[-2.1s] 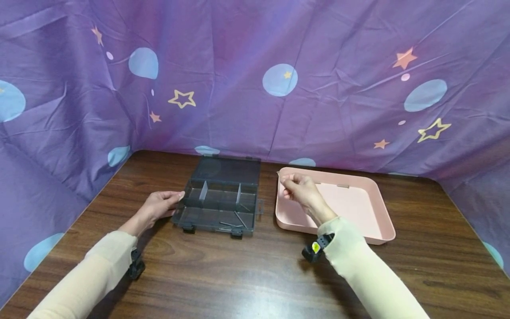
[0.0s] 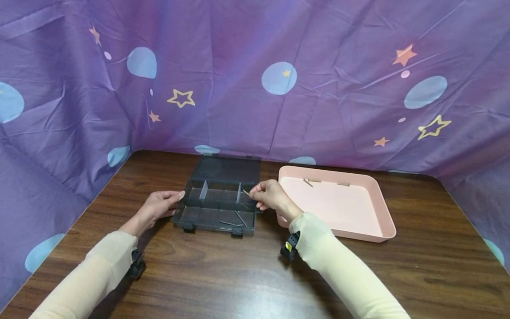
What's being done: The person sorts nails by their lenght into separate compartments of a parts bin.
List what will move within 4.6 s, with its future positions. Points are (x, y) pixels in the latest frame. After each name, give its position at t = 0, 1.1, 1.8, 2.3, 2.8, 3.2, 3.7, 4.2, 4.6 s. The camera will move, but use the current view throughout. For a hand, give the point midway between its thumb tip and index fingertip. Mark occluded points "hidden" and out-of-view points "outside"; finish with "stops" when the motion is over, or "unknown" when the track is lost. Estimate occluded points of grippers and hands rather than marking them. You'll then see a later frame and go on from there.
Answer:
right hand: (258, 195) (262, 190) (296, 179) (327, 170) (350, 169) (357, 174) (359, 174) (358, 178) (357, 182)

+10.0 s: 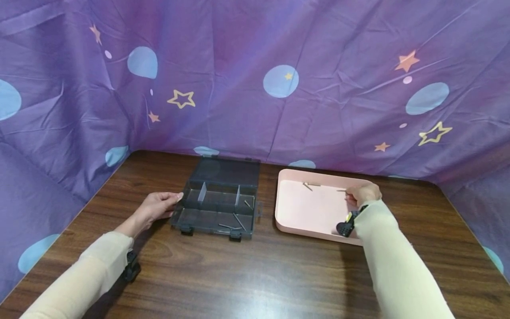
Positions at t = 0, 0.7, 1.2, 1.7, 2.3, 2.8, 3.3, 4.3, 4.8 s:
short brass nail: (341, 191) (338, 187) (326, 169) (306, 168) (275, 176) (252, 184) (246, 190) (249, 202) (249, 202)
right hand: (352, 192) (351, 187) (338, 172) (318, 170) (288, 177) (266, 182) (259, 188) (259, 189) (290, 172)

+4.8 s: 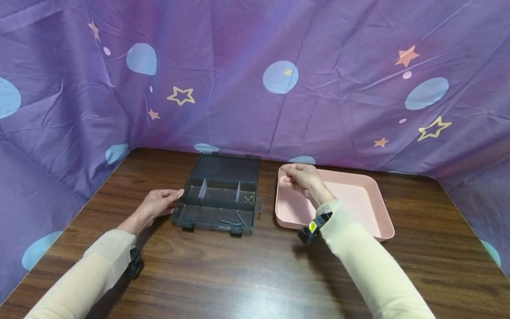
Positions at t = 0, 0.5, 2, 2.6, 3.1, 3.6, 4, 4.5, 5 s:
right hand: (290, 169) (325, 164) (325, 179) (325, 181) (325, 181) (324, 182) stops

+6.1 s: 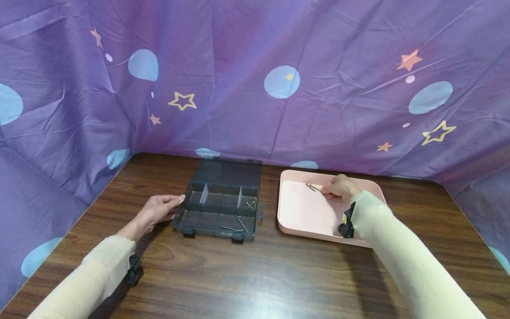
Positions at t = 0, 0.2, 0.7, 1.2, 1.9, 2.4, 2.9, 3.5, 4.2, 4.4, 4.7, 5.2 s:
short brass nail: (316, 187) (315, 187) (315, 187) (316, 186) (313, 183) (287, 183) (256, 189) (249, 195) (251, 202) stops
right hand: (327, 191) (325, 190) (327, 191) (328, 191) (324, 183) (298, 186) (271, 193) (263, 197) (265, 195) (270, 190) (289, 179) (319, 174)

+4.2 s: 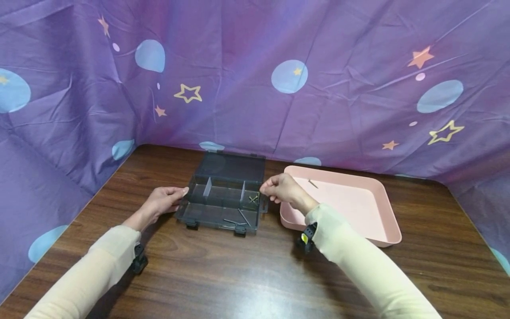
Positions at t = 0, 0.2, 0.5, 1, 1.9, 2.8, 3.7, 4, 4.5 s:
short brass nail: (312, 183) (312, 183) (312, 183) (312, 183) (312, 183) (313, 184) (312, 184) (312, 179) (296, 179)
right hand: (269, 191) (274, 186) (293, 176) (323, 171) (327, 184) (322, 187) (322, 188) (326, 184) (306, 180)

